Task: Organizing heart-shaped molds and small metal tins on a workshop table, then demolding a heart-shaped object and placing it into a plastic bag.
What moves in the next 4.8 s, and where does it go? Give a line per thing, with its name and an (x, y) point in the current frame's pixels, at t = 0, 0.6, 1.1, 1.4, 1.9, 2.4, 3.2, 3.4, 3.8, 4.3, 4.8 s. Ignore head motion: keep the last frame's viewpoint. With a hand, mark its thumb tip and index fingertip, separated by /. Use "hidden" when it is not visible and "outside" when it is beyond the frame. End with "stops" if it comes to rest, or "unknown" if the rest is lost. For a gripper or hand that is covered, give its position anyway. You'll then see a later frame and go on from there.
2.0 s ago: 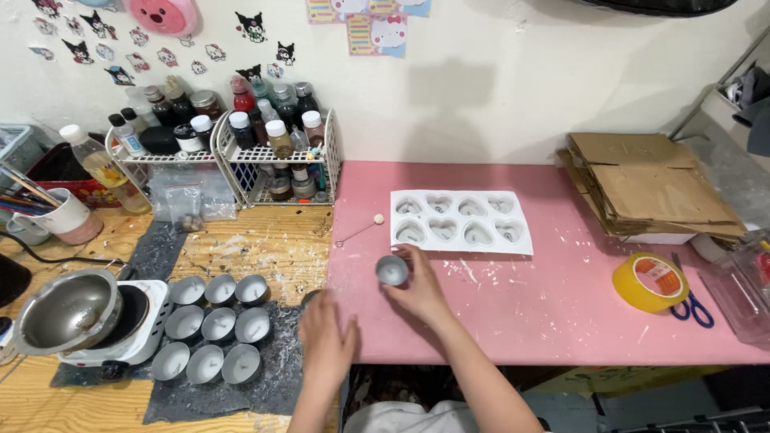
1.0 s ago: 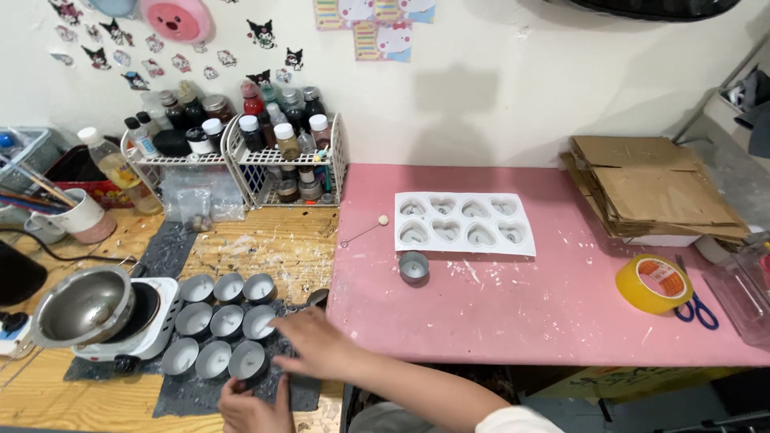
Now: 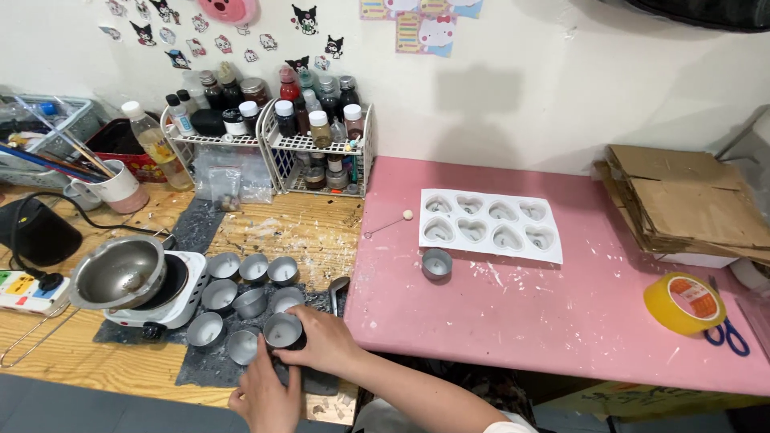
small metal tin: (283, 331) (276, 338) (289, 326) (283, 333) (334, 280) (488, 276) stops
small metal tin: (286, 301) (286, 301) (286, 301) (286, 301) (286, 301) (286, 301) (285, 305) (286, 304) (291, 300) (290, 301) (299, 285)
left hand: (299, 367)/(258, 336) (285, 375)/(266, 360) (288, 375)/(264, 348) (307, 363)/(278, 353) (307, 349)/(280, 336) (401, 351)/(385, 316) (325, 336)/(297, 331) (322, 335)/(288, 327) (307, 330)/(275, 314) (305, 325)/(285, 325) (302, 328)/(277, 313)
right hand: (278, 356)/(290, 312) (268, 361)/(287, 323) (282, 352)/(293, 309) (279, 357)/(285, 312) (325, 309)/(330, 261) (474, 292)/(496, 265) (281, 326)/(297, 286) (279, 324)/(295, 286) (282, 317)/(296, 277) (283, 319)/(288, 277) (288, 304)/(299, 263)

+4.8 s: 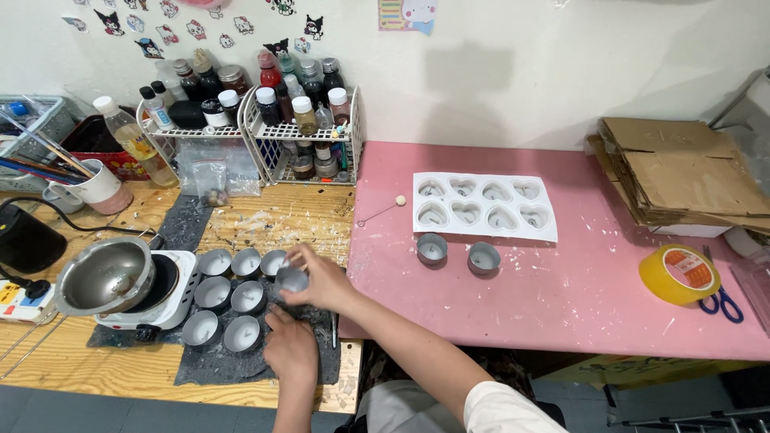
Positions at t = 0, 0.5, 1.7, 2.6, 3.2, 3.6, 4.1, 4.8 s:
small metal tin: (291, 280) (449, 284) (465, 276) stops
small metal tin: (276, 262) (276, 262) (276, 262) (280, 261) (334, 261) (400, 273) (413, 269) (422, 274)
small metal tin: (245, 262) (245, 262) (245, 262) (245, 262) (245, 262) (249, 263) (271, 244) (405, 252)
left hand: (298, 322)/(271, 309) (306, 312)/(290, 288) (445, 312)/(412, 261) (314, 294)/(281, 282) (300, 288)/(280, 267) (262, 274)/(245, 247) (284, 258)/(275, 241) (399, 270)/(404, 236)
right hand: (281, 300)/(289, 258) (436, 301)/(451, 261) (449, 298)/(490, 262) (279, 279)/(266, 241) (322, 282)/(327, 237) (386, 286)/(401, 252) (401, 288)/(415, 252) (413, 292)/(428, 260)

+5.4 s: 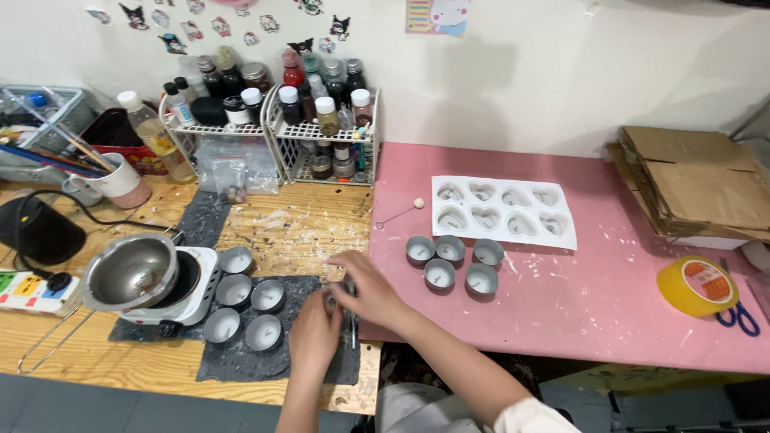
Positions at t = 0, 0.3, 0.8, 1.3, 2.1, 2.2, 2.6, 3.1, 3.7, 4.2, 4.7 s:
small metal tin: (263, 333) (263, 331) (260, 329) (261, 330) (245, 347) (229, 356) (307, 336) (305, 337) (485, 278) (530, 270) (531, 270)
small metal tin: (267, 296) (267, 296) (267, 287) (267, 277) (266, 292) (266, 294) (266, 292) (275, 252) (540, 299) (526, 299) (529, 298)
left hand: (338, 307)/(329, 297) (289, 334)/(257, 340) (281, 338)/(238, 334) (282, 335)/(241, 335) (264, 345)/(228, 340) (252, 349)/(213, 347) (322, 341)/(299, 324) (322, 335)/(297, 311) (490, 297)/(490, 256) (523, 285)/(535, 254) (362, 294)/(351, 279)
right hand: (333, 288)/(329, 260) (282, 312)/(263, 269) (270, 307)/(269, 270) (272, 297)/(273, 265) (274, 321)/(270, 276) (275, 324)/(271, 278) (270, 313)/(265, 272) (279, 274)/(277, 244) (529, 312)/(559, 277) (518, 312)/(558, 281) (388, 303)/(400, 270)

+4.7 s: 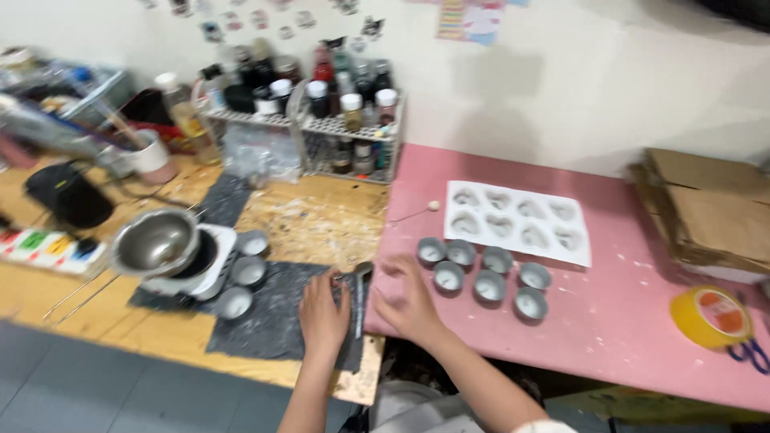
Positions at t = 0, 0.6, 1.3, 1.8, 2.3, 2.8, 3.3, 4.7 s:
small metal tin: (251, 243) (232, 247) (234, 246) (254, 209) (544, 246) (554, 271) stops
small metal tin: (233, 303) (233, 303) (233, 303) (233, 303) (233, 303) (233, 303) (213, 315) (254, 316)
left hand: (350, 285)/(340, 270) (279, 278)/(254, 268) (280, 283)/(250, 271) (281, 284)/(255, 274) (288, 277)/(270, 259) (387, 304)/(380, 275) (249, 311)/(187, 316) (273, 305)/(244, 304)
right hand: (374, 294)/(386, 262) (244, 262)/(219, 223) (241, 261)/(224, 240) (250, 232)/(244, 201) (518, 256)/(559, 232) (547, 296)/(593, 258) (270, 297)/(254, 250) (237, 285)/(241, 253)

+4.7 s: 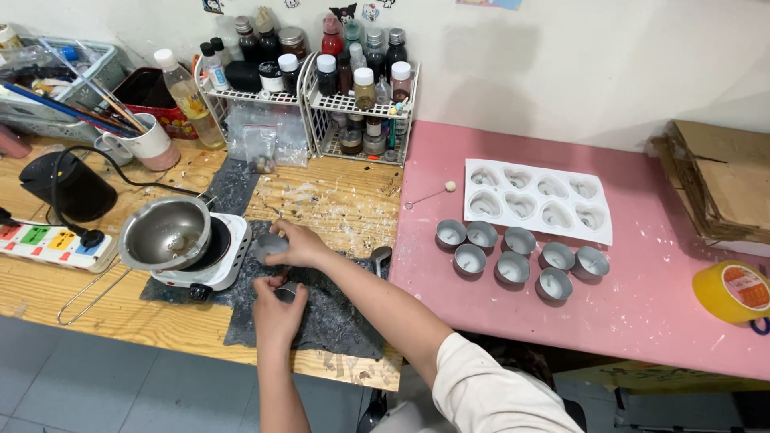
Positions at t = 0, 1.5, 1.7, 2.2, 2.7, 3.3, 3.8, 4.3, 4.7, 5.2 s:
small metal tin: (481, 235) (481, 235) (481, 235) (481, 235) (481, 235) (481, 235) (481, 235) (457, 247) (459, 246) (464, 245)
small metal tin: (469, 260) (469, 260) (469, 260) hidden hidden (472, 262) (468, 285) (468, 285) (468, 280) (467, 273)
small metal tin: (451, 233) (451, 233) (451, 233) (445, 239) (430, 240) (434, 239) (434, 239) (430, 244) (433, 244) (438, 246)
small metal tin: (284, 295) (493, 299) (462, 293) (430, 284) (425, 276) stops
small metal tin: (272, 248) (582, 308) stops
left hand: (303, 286)/(274, 282) (499, 319)/(487, 275) (470, 315)/(459, 272) (439, 305)/(425, 265) (430, 300)/(415, 260) (442, 295)/(418, 255) (435, 268)/(406, 236) (439, 259)/(434, 229) (444, 237)/(442, 229) (445, 227)/(444, 224)
right hand: (266, 263)/(271, 232) (577, 317)/(632, 297) (526, 316)/(541, 300) (453, 254)/(457, 212) (424, 251)/(431, 214) (463, 277)/(486, 247) (470, 286)/(489, 252) (456, 258)/(475, 233) (463, 307)/(471, 235) (526, 260)/(533, 234)

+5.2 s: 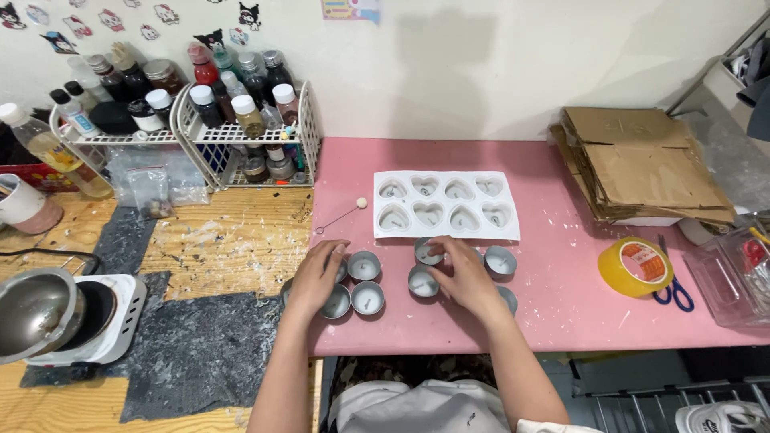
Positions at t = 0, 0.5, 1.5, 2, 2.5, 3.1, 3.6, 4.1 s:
small metal tin: (428, 251) (404, 263) (397, 260) stops
small metal tin: (422, 283) (410, 296) (402, 292) stops
small metal tin: (466, 262) (466, 262) (466, 262) (466, 262) (466, 255) (430, 258) stops
small metal tin: (465, 290) (465, 290) (457, 292) (433, 296) stops
small metal tin: (499, 262) (499, 262) (499, 262) (499, 262) (499, 262) (499, 262) (499, 262) (459, 261)
small metal tin: (507, 301) (507, 301) (507, 301) (507, 301) (507, 301) (507, 301) (465, 300) (466, 299)
left hand: (340, 248)/(344, 244) (345, 248)/(348, 245) (318, 242)/(340, 248) (335, 244)/(339, 233) (423, 313)/(422, 278) (419, 314)/(426, 307) (451, 318)/(445, 264) (466, 322)/(465, 280)
right hand: (428, 269)/(431, 241) (409, 279)/(414, 267) (448, 307)/(464, 280) (456, 282)/(474, 253) (453, 269)/(463, 231) (474, 261)/(487, 238) (473, 303)/(500, 267) (485, 258)/(478, 246)

